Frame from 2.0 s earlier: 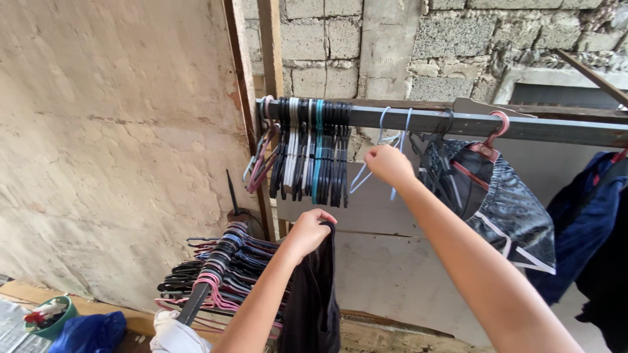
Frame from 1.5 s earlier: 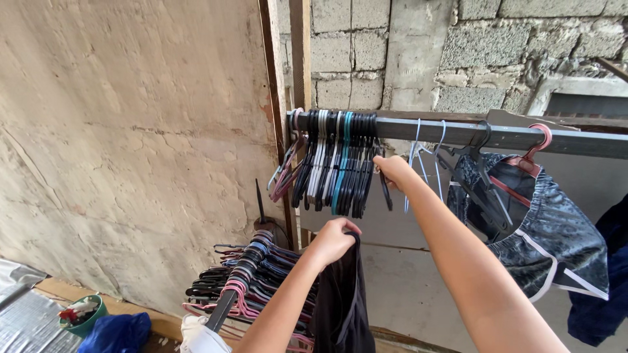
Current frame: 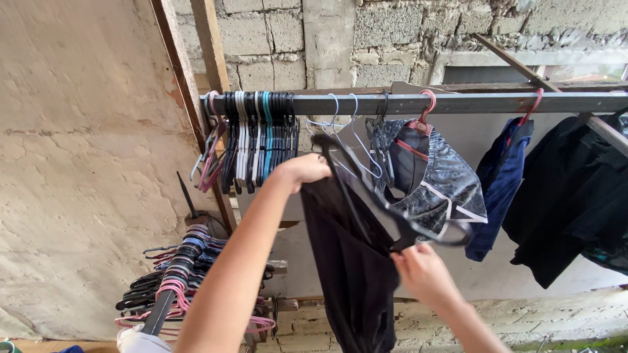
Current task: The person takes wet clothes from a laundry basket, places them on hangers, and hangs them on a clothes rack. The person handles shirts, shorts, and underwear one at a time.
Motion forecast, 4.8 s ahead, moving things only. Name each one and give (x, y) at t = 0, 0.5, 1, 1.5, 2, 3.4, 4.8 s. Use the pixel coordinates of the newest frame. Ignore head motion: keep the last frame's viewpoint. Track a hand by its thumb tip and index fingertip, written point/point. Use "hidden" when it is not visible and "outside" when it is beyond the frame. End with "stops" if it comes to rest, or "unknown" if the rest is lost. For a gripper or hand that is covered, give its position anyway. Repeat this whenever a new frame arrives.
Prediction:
black T-shirt: (351, 270) (382, 285) (404, 294) (406, 296) (377, 294) (501, 303) (571, 215)
black plastic hanger: (388, 206) (399, 210) (399, 211) (395, 223) (404, 209) (574, 228) (612, 123)
left hand: (333, 177)/(337, 178) (315, 195)/(313, 199) (316, 193)/(321, 190) (323, 198)/(334, 190) (365, 228)/(363, 214) (439, 222)/(429, 219) (517, 147)/(516, 136)
right hand: (395, 255)/(401, 255) (458, 251)/(458, 244) (460, 243)/(460, 232) (453, 248)/(452, 241) (460, 217)/(462, 210) (601, 234)/(595, 236) (607, 122)/(606, 132)

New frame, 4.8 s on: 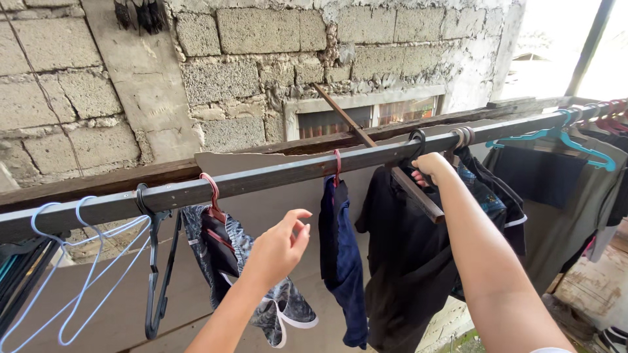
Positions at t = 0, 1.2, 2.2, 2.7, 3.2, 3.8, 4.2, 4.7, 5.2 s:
black T-shirt: (407, 260) (390, 270) stops
black plastic hanger: (414, 165) (387, 169) stops
gray white-trimmed shorts on pink hanger: (240, 270) (294, 277) (573, 340) (582, 261) (492, 202) (490, 190) (475, 200) stops
navy shorts on red hanger: (342, 255) (313, 239) (581, 238) outside (494, 281) (493, 248) (481, 240) stops
left hand: (307, 232)/(306, 217) (297, 240)/(291, 216) (337, 227)/(337, 210) (404, 208)/(401, 189) (401, 184)/(397, 167) (396, 177)/(392, 159) (403, 189)/(400, 183) (416, 247)/(409, 245) outside
right hand: (413, 162)/(415, 171) (293, 219)/(290, 204) outside outside (522, 170)/(519, 173) (519, 169)/(518, 172) (520, 207)/(527, 191) (600, 315)/(601, 304) outside

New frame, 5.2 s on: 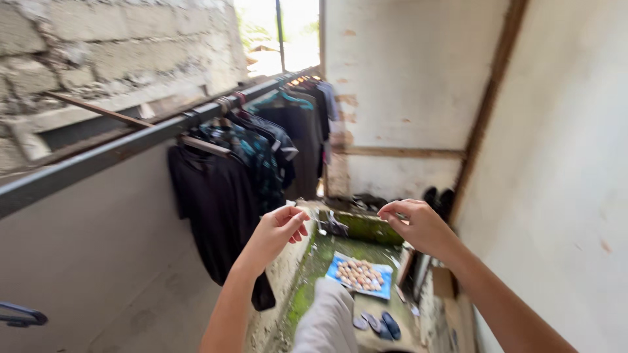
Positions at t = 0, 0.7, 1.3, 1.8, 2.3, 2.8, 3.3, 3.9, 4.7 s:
black drawstring pants: hidden outside outside outside (418, 307) (244, 169) outside outside outside
left hand: (302, 215)/(308, 221) (381, 348)/outside outside outside/(402, 349) (401, 251)/(402, 248) (135, 177)/(148, 165) outside outside outside
right hand: (387, 217)/(381, 214) outside outside (431, 352)/outside outside/(450, 347) (328, 176)/(327, 165) outside outside outside

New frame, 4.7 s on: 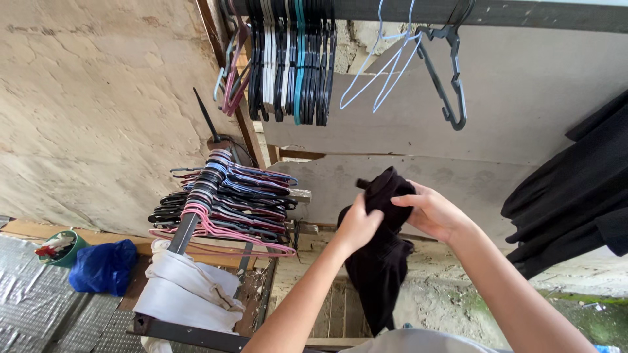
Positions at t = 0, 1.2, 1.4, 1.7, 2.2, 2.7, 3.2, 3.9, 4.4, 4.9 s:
black drawstring pants: (381, 240) (391, 224) (385, 234) (355, 266) (260, 298) (276, 285) (284, 294) (343, 232) (419, 221) (419, 228)
gray-green plastic hanger: hidden hidden hidden hidden hidden hidden (270, 211) (380, 192) (444, 169) (495, 157)
left hand: (379, 208)/(372, 188) (318, 198)/(331, 199) (314, 195)/(324, 196) (279, 229)/(287, 235) (208, 256)/(216, 261) (197, 258)/(206, 261) (212, 253)/(221, 254) (328, 146)/(341, 148) (324, 77)/(324, 79) (410, 168)/(412, 140)
right hand: (397, 198)/(388, 185) (474, 164)/(468, 154) (472, 185)/(475, 180) (406, 220)/(409, 214) (227, 232)/(227, 228) (216, 227)/(219, 221) (264, 208)/(268, 207) (388, 237)/(386, 232) (475, 191)/(468, 177) (531, 175)/(529, 151)

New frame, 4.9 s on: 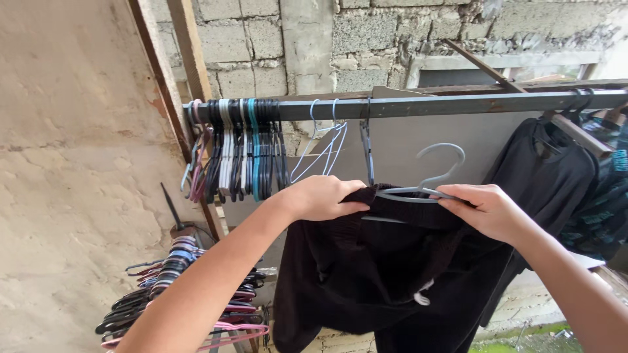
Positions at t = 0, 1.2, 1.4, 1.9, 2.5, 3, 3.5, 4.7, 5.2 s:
black drawstring pants: (388, 275) (431, 266) (444, 273) (517, 271) outside outside outside outside (562, 247)
gray-green plastic hanger: (417, 194) (457, 185) (482, 183) (610, 169) outside outside outside outside outside
black and teal patterned garment on hanger: (608, 196) (608, 196) (608, 196) (608, 196) (608, 196) outside outside outside (627, 176)
left hand: (365, 209)/(362, 190) (425, 192)/(426, 176) (465, 186)/(461, 164) (555, 180)/(540, 172) outside outside (624, 157)/outside outside outside
right hand: (443, 204)/(437, 188) (490, 209)/(486, 188) (509, 206)/(504, 187) outside outside outside outside outside outside

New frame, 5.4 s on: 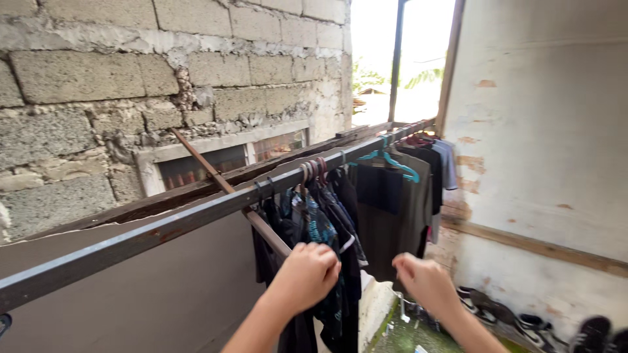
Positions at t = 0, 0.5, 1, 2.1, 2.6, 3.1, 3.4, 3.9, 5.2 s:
left hand: (340, 266)/(332, 268) outside outside outside outside outside outside outside outside
right hand: (400, 269)/(398, 264) outside outside outside outside outside outside outside outside

